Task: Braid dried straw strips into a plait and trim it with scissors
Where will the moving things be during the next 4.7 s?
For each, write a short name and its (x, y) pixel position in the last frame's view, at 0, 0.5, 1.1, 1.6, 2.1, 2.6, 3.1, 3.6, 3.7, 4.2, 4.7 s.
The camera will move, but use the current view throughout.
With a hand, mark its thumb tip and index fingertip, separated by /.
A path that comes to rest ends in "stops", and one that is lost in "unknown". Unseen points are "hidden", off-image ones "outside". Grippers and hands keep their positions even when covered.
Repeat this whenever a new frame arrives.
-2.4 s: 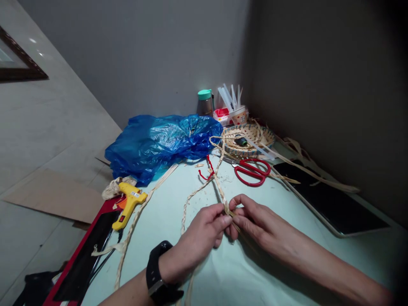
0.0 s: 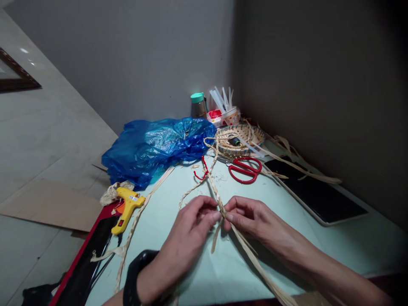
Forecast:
long narrow straw strip: (293, 166) (293, 166) (280, 156) (282, 192) (253, 234) (250, 236) (240, 233) hidden hidden hidden hidden
left hand: (220, 212)/(222, 213) (228, 213)/(227, 222) (230, 213)/(229, 217) (227, 210)/(233, 210) (227, 214)/(232, 213) (226, 213)/(229, 217) (229, 214)/(235, 219) (230, 220)/(234, 214) (229, 217)/(234, 212) (235, 225)/(231, 204) (220, 225)/(221, 214)
right hand: (225, 212)/(226, 220) (229, 216)/(226, 210) (276, 159)/(276, 162) (254, 177)/(264, 193) (260, 240)/(256, 237) (259, 244)/(249, 231) (250, 247)/(246, 255) (225, 251)/(220, 247) (230, 224)/(225, 215) (220, 211)/(216, 199) (218, 218)/(210, 217)

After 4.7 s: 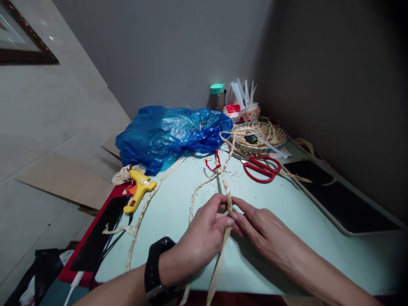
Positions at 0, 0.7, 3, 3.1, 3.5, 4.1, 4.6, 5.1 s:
braided straw plait: (226, 186) (227, 193) (227, 189) (227, 189) (229, 198) (232, 200) (227, 188) (232, 191)
left hand: (236, 218)/(237, 208) (236, 237)/(242, 248) (246, 220)/(238, 221) (246, 220)/(237, 221) (246, 220)/(238, 222) (247, 220)/(240, 223) (244, 221)/(246, 220) (250, 225)/(240, 209)
right hand: (234, 211)/(223, 209) (234, 217)/(237, 238) unknown

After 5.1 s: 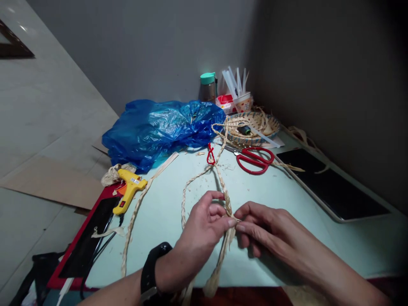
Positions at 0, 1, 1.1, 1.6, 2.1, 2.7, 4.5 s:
left hand: (241, 219)/(232, 203) (239, 222)/(245, 230) (239, 222)/(244, 232) (239, 223)/(240, 215) (224, 229)/(227, 242) (248, 272)/(249, 241) unknown
right hand: (233, 220)/(235, 229) (233, 227)/(240, 242) (235, 227)/(240, 243) (230, 217)/(232, 227) (226, 222)/(231, 231) (230, 222)/(234, 228) (333, 156)/(318, 159)

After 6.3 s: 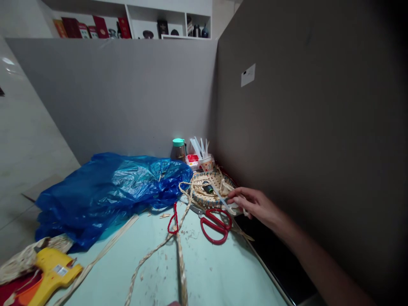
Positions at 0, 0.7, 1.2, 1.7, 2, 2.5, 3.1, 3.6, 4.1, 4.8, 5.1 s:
braided straw plait: hidden hidden (181, 275) (179, 278) (179, 277) (179, 275) (179, 275) (178, 277) (174, 281) (172, 286) (180, 285)
curled wide straw strip: (237, 207) (230, 197) (247, 271) outside outside outside outside outside outside outside outside
right hand: (235, 196)/(228, 198) (224, 216)/(220, 220) (233, 292)/outside outside outside outside outside outside outside outside outside

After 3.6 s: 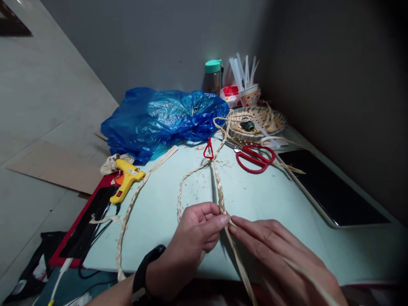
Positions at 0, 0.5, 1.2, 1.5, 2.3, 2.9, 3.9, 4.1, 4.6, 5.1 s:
braided straw plait: (219, 184) (216, 186) (214, 188) (222, 189) (212, 194) (212, 195) (217, 198) (219, 198) (217, 201) (217, 202)
curled wide straw strip: (288, 263) (261, 218) (242, 235) (242, 236) hidden hidden hidden hidden hidden hidden
left hand: (232, 214)/(225, 223) (228, 217)/(226, 224) (229, 218)/(224, 228) (237, 220)/(233, 227) (224, 228)/(225, 225) (216, 226)/(212, 219) (225, 274)/(234, 256) (218, 226)/(220, 214) (227, 234)/(224, 231) (227, 234)/(221, 240)
right hand: (257, 265)/(233, 236) (264, 243)/(251, 217) (252, 247)/(238, 241) (250, 255)/(247, 267) (234, 236)/(223, 225) (214, 229)/(212, 240) (222, 226)/(217, 240) (226, 225)/(230, 248) (225, 236)/(219, 230) (251, 268)/(232, 269)

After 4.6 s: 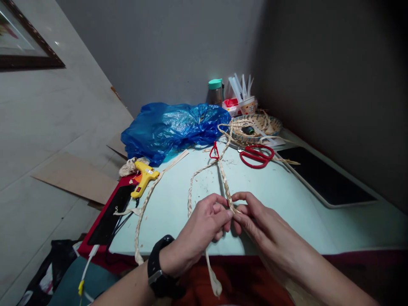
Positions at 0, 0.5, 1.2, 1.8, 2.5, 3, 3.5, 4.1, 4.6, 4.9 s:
braided straw plait: (226, 185) (225, 188) (222, 186) (222, 185) (224, 187) (222, 188) (221, 189) (219, 192) stops
left hand: (236, 209)/(233, 210) (236, 212)/(231, 217) (231, 213)/(227, 212) (224, 212)/(228, 213) (231, 241)/(241, 232) (234, 213)/(236, 219) (232, 218)/(230, 213) (233, 222)/(232, 225) (230, 225)/(228, 225) (229, 224)/(221, 220)
right hand: (234, 211)/(229, 209) (258, 239)/(242, 240) (241, 221)/(230, 215) (224, 212)/(210, 212) (227, 211)/(219, 219) (231, 213)/(221, 223) (228, 223)/(227, 229) (242, 250)/(226, 244) (221, 217)/(220, 228) (224, 218)/(230, 243)

